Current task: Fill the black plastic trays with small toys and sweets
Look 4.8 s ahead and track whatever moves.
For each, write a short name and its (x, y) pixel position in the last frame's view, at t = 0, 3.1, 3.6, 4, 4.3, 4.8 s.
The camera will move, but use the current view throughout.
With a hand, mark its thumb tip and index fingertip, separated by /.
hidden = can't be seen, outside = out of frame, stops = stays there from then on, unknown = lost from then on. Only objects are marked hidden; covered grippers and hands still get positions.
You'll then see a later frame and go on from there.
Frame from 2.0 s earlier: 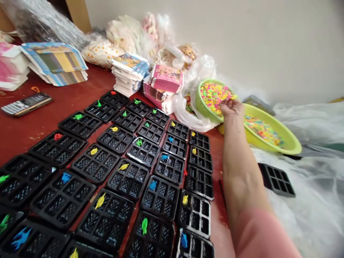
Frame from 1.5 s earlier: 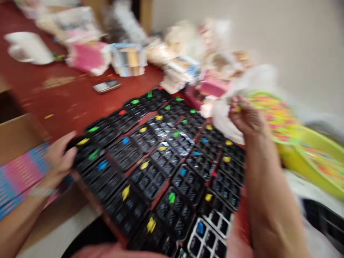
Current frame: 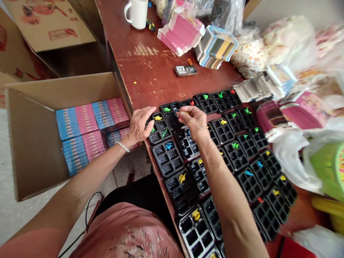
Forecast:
small pink toy: (178, 115) (171, 119) stops
small yellow toy: hidden hidden hidden hidden (235, 102) (220, 110)
left hand: (154, 122)/(156, 109) (201, 102)/(194, 93) (213, 105)/(209, 96) (226, 94)/(224, 91) (221, 92)/(222, 89) (176, 87)/(175, 84)

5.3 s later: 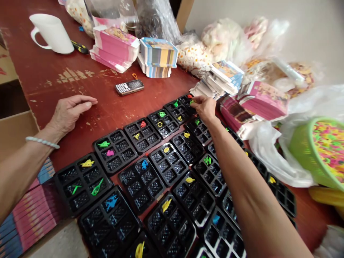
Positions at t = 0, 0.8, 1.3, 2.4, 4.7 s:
small green toy: (191, 103) (191, 103) (188, 104) hidden (196, 119)
right hand: (192, 104)/(190, 99) (190, 103)/(189, 99) (194, 103)/(190, 101) (190, 104)/(189, 102) (196, 119)/(199, 116)

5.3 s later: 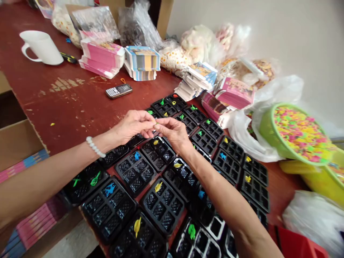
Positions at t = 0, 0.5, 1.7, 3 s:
small green toy: (156, 125) (193, 108) hidden hidden
left hand: (158, 124)/(155, 124) (150, 106)/(147, 106) (159, 107)/(160, 111) (66, 148)/(81, 141)
right hand: (152, 126)/(155, 123) (195, 111)/(194, 109) (173, 116)/(171, 117) (125, 136)/(133, 139)

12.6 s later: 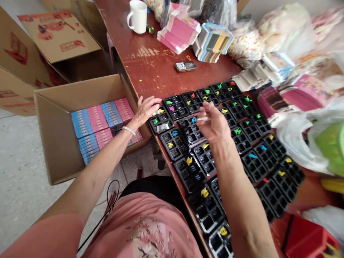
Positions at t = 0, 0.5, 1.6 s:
silvery sweet packet: (203, 118) (180, 101) (207, 134)
left hand: (159, 105)/(163, 103) (156, 103)/(162, 102) (171, 99)/(169, 103)
right hand: (207, 99)/(201, 105) (178, 96)/(182, 92) (208, 126)/(210, 125)

